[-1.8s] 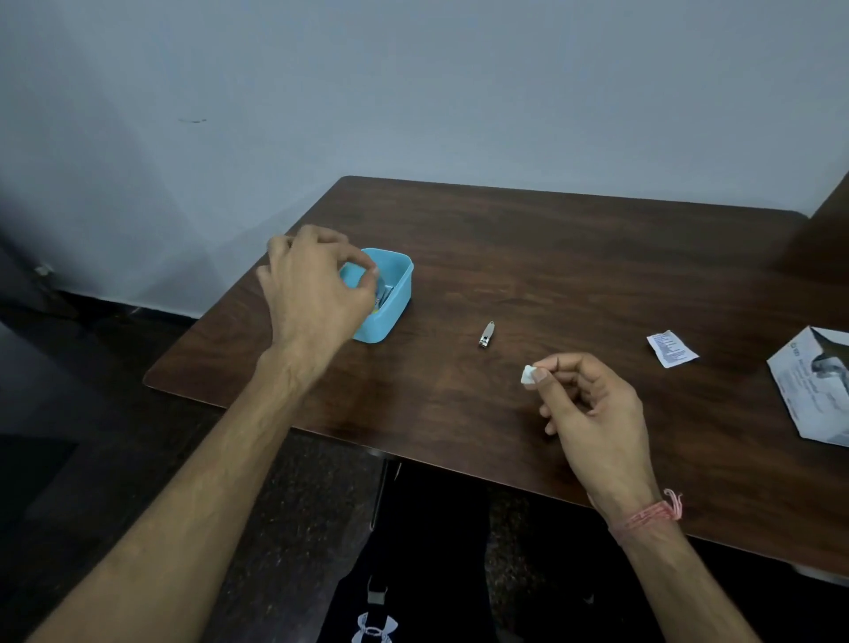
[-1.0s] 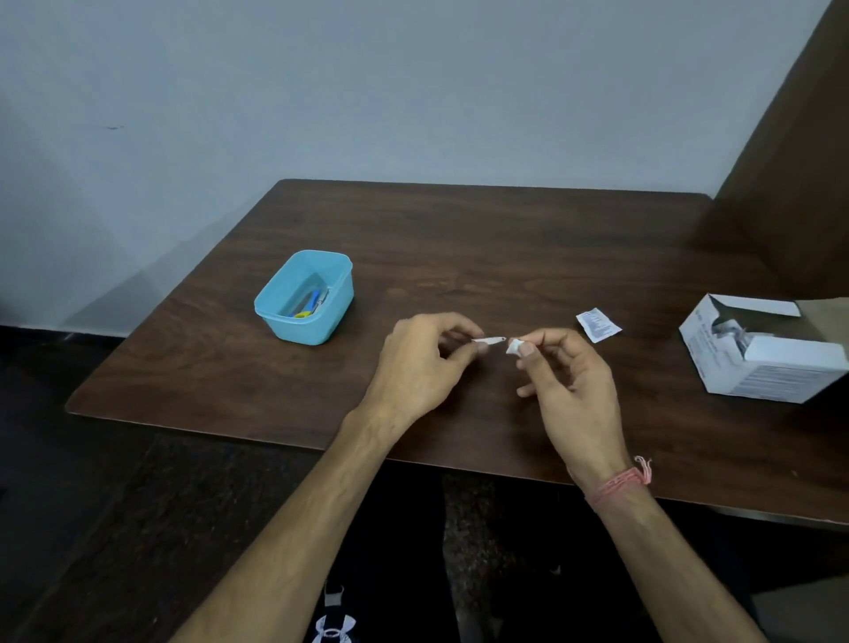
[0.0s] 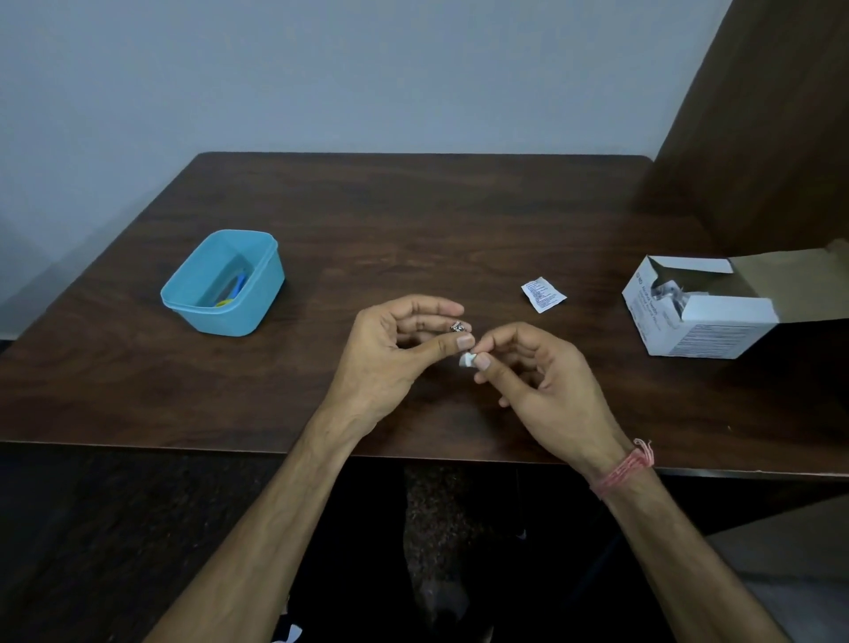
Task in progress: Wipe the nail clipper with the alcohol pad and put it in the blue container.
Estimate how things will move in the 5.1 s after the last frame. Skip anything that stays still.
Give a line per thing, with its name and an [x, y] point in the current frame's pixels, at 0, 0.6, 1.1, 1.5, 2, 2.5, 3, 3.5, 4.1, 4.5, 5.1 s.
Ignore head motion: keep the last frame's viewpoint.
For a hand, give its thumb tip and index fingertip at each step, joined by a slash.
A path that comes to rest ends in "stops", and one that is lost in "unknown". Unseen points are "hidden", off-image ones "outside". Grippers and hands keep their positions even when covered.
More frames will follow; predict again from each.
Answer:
silver nail clipper: [458, 327] [463, 331] [469, 337] [466, 335] [466, 340] [470, 345] [467, 347] [468, 352] [462, 340] [465, 340] [464, 353]
small white alcohol pad: [468, 359] [470, 355] [471, 361] [478, 353] [474, 357] [467, 358] [462, 366] [466, 355] [454, 363] [459, 354] [469, 339]
left hand: [466, 339]/[458, 315] [456, 335]/[462, 311] [463, 347]/[467, 315] [462, 342]/[467, 313] [458, 342]/[467, 318] [460, 346]/[471, 325] [458, 342]/[471, 324] [456, 343]/[470, 328] [448, 334]/[462, 316] [451, 339]/[465, 322] [454, 340]/[467, 321]
right hand: [481, 359]/[481, 359] [484, 356]/[484, 354] [481, 357]/[484, 355] [490, 355]/[489, 346] [477, 366]/[486, 354] [473, 363]/[480, 359] [469, 367]/[480, 367] [470, 355]/[486, 359] [457, 368]/[474, 372] [461, 356]/[475, 364] [474, 343]/[482, 355]

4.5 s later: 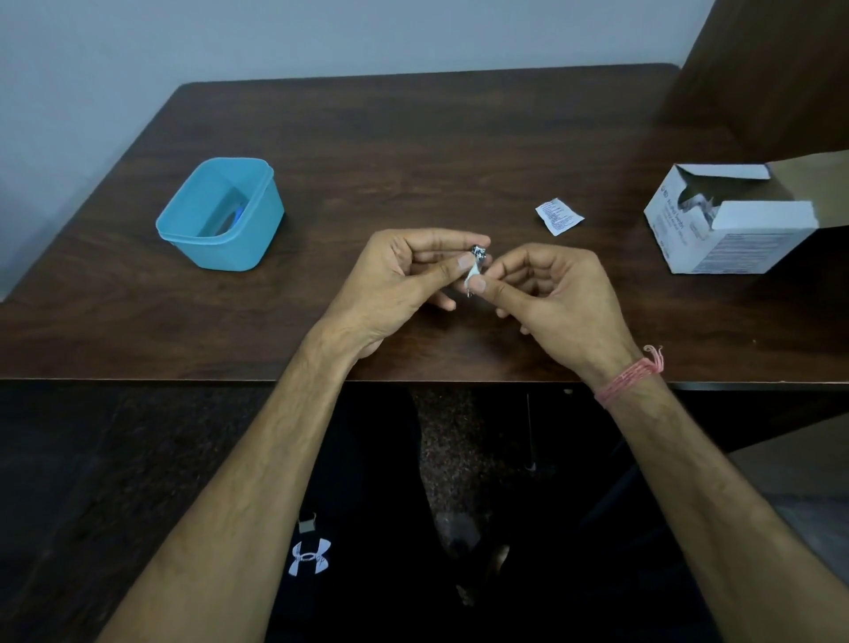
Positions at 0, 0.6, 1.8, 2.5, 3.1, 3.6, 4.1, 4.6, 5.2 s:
silver nail clipper: [478, 262] [478, 276] [477, 267] [479, 268] [476, 284] [480, 269] [482, 271] [481, 265] [474, 275]
small white alcohol pad: [472, 276] [482, 260] [468, 285] [471, 283] [480, 269] [474, 284] [477, 280] [471, 285] [480, 285]
left hand: [464, 261]/[478, 244] [467, 262]/[480, 242] [463, 264]/[477, 246] [461, 265]/[476, 248] [464, 269]/[480, 252] [467, 268]/[482, 245] [470, 267]/[483, 250] [467, 266]/[479, 249] [473, 276]/[476, 256]
right hand: [474, 278]/[489, 286] [488, 263]/[496, 277] [470, 288]/[487, 295] [473, 291]/[490, 293] [483, 277]/[499, 284] [478, 287]/[494, 291] [480, 284]/[497, 287] [473, 291]/[493, 285] [480, 294]/[496, 278]

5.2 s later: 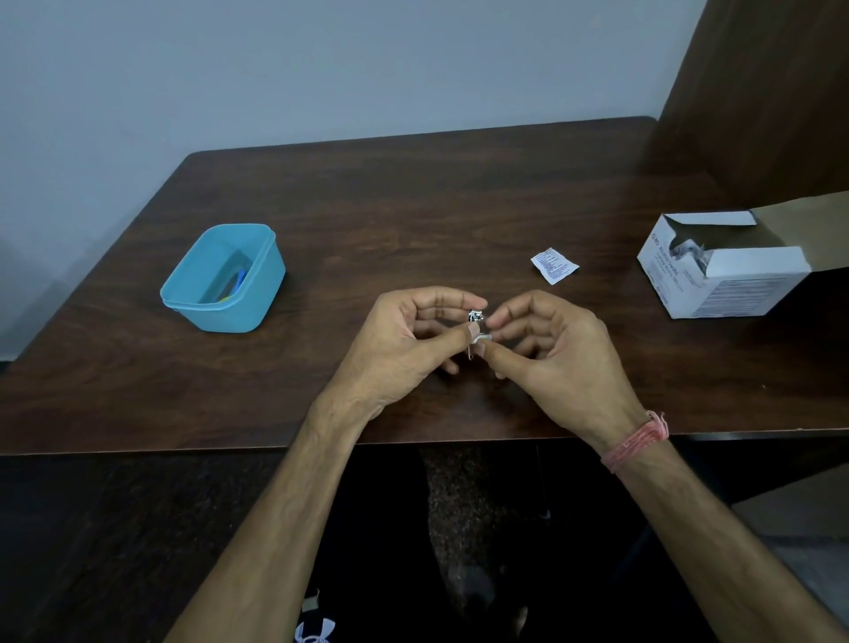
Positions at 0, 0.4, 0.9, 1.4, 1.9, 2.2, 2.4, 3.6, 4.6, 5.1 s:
silver nail clipper: [474, 329] [477, 334] [480, 334] [473, 323] [484, 317] [475, 309] [481, 317] [491, 325] stops
small white alcohol pad: [480, 339] [489, 328] [495, 328] [492, 320] [506, 310] [491, 322] [494, 318] [510, 307] [498, 320] [495, 320]
left hand: [473, 330]/[475, 310] [468, 328]/[476, 311] [471, 331]/[482, 311] [467, 325]/[480, 308] [469, 321]/[484, 302] [464, 309]/[478, 303] [473, 318]/[489, 318] [490, 338]/[500, 316] [491, 349]/[503, 323] [488, 345]/[501, 326]
right hand: [481, 348]/[495, 333] [494, 333]/[510, 332] [500, 332]/[502, 330] [494, 323]/[498, 322] [513, 316]/[519, 314] [499, 329]/[508, 322] [498, 329]/[506, 299] [513, 312]/[531, 305] [503, 321]/[516, 327] [500, 322]/[513, 329]

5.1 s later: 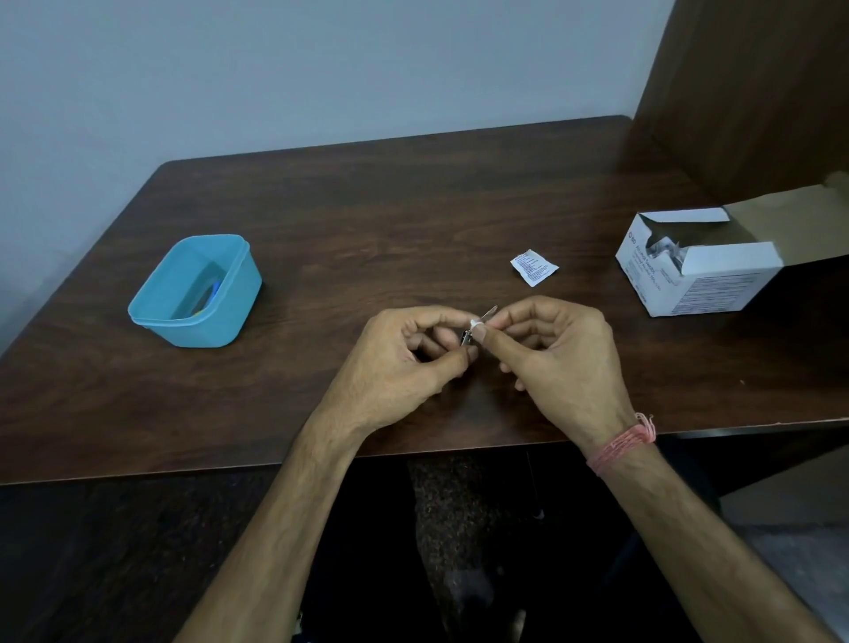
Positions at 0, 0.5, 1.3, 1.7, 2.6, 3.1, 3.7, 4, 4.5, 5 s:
small white alcohol pad: [475, 325] [477, 323] [490, 309] [490, 309] [473, 327] [488, 306] [472, 325] [496, 301] [480, 305] [470, 311]
left hand: [469, 351]/[481, 331] [466, 354]/[480, 331] [465, 355]/[476, 329] [465, 354]/[475, 331] [467, 352]/[479, 331] [471, 355]/[483, 329] [467, 354]/[478, 333] [467, 353]/[477, 333] [472, 339]/[464, 317] [467, 331]/[456, 325]
right hand: [480, 327]/[493, 334] [481, 325]/[495, 331] [495, 311]/[503, 322] [494, 310]/[504, 322] [477, 328]/[490, 336] [492, 308]/[500, 321] [476, 328]/[489, 335] [501, 306]/[507, 317] [492, 322]/[495, 317] [487, 327]/[495, 325]

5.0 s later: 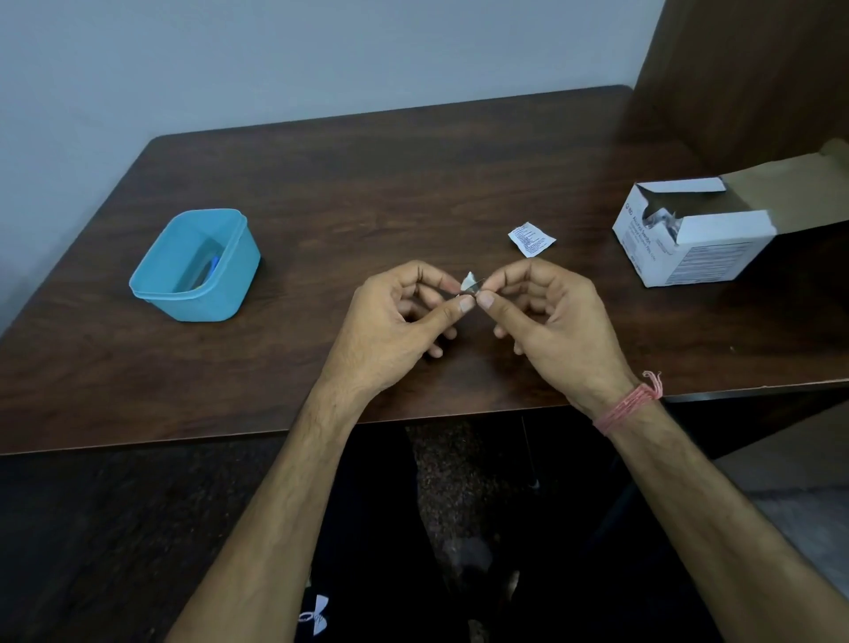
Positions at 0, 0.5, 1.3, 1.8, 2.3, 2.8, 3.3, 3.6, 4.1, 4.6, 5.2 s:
small white alcohol pad: [468, 282] [470, 288] [471, 290] [472, 294] [502, 271] [471, 293] [468, 299] [468, 300] [484, 278] [479, 290] [484, 290]
left hand: [465, 301]/[454, 297] [459, 299]/[447, 299] [457, 305]/[447, 309] [464, 313]/[454, 314] [460, 307]/[452, 310] [462, 304]/[455, 309] [461, 302]/[454, 309] [460, 302]/[453, 309] [463, 304]/[453, 312] [464, 310]/[469, 304] [461, 315]/[473, 302]
right hand: [485, 298]/[493, 296] [478, 300]/[476, 297] [494, 299]/[480, 292] [472, 307]/[481, 306] [502, 285]/[504, 284] [482, 300]/[480, 295] [477, 307]/[476, 305] [478, 308]/[475, 304] [502, 288]/[498, 279] [486, 298]/[492, 297] [490, 301]/[500, 283]

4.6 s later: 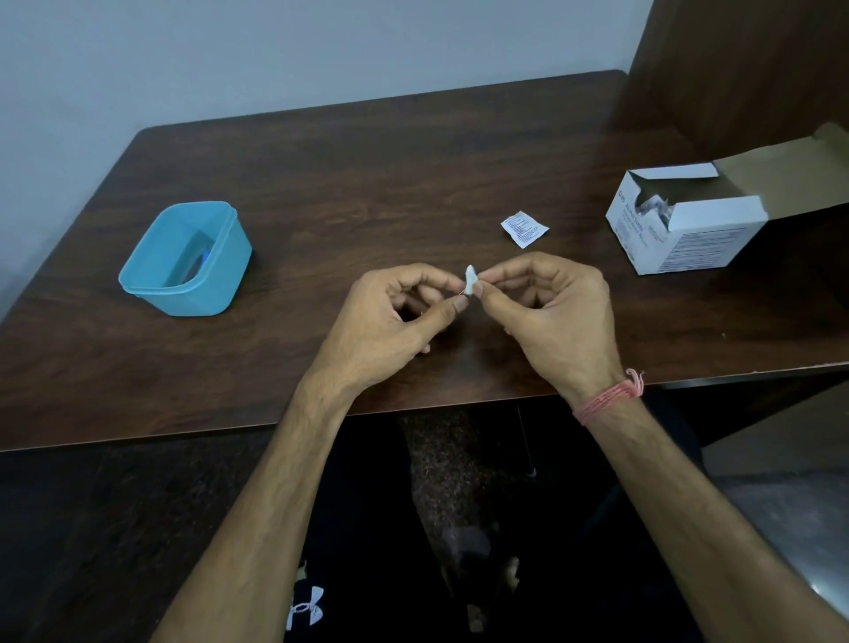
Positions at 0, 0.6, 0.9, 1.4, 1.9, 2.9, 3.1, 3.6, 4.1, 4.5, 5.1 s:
small white alcohol pad: [471, 280] [476, 280] [500, 260] [470, 276] [468, 290] [465, 288] [463, 288] [468, 287] [466, 291] [463, 295] [453, 299]
left hand: [456, 300]/[461, 294] [453, 305]/[465, 292] [452, 299]/[460, 291] [457, 290]/[455, 293] [454, 288]/[452, 294] [457, 310]/[452, 275] [458, 313]/[454, 276] [460, 314]/[461, 279] [454, 309]/[459, 269] stops
right hand: [477, 287]/[484, 286] [482, 290]/[491, 272] [507, 267]/[506, 256] [482, 284]/[479, 278] [471, 293]/[472, 289] [478, 293]/[476, 288] [474, 290]/[471, 288] [477, 291]/[476, 285] [477, 297]/[476, 290] [475, 303]/[474, 294] [466, 309]/[463, 300]

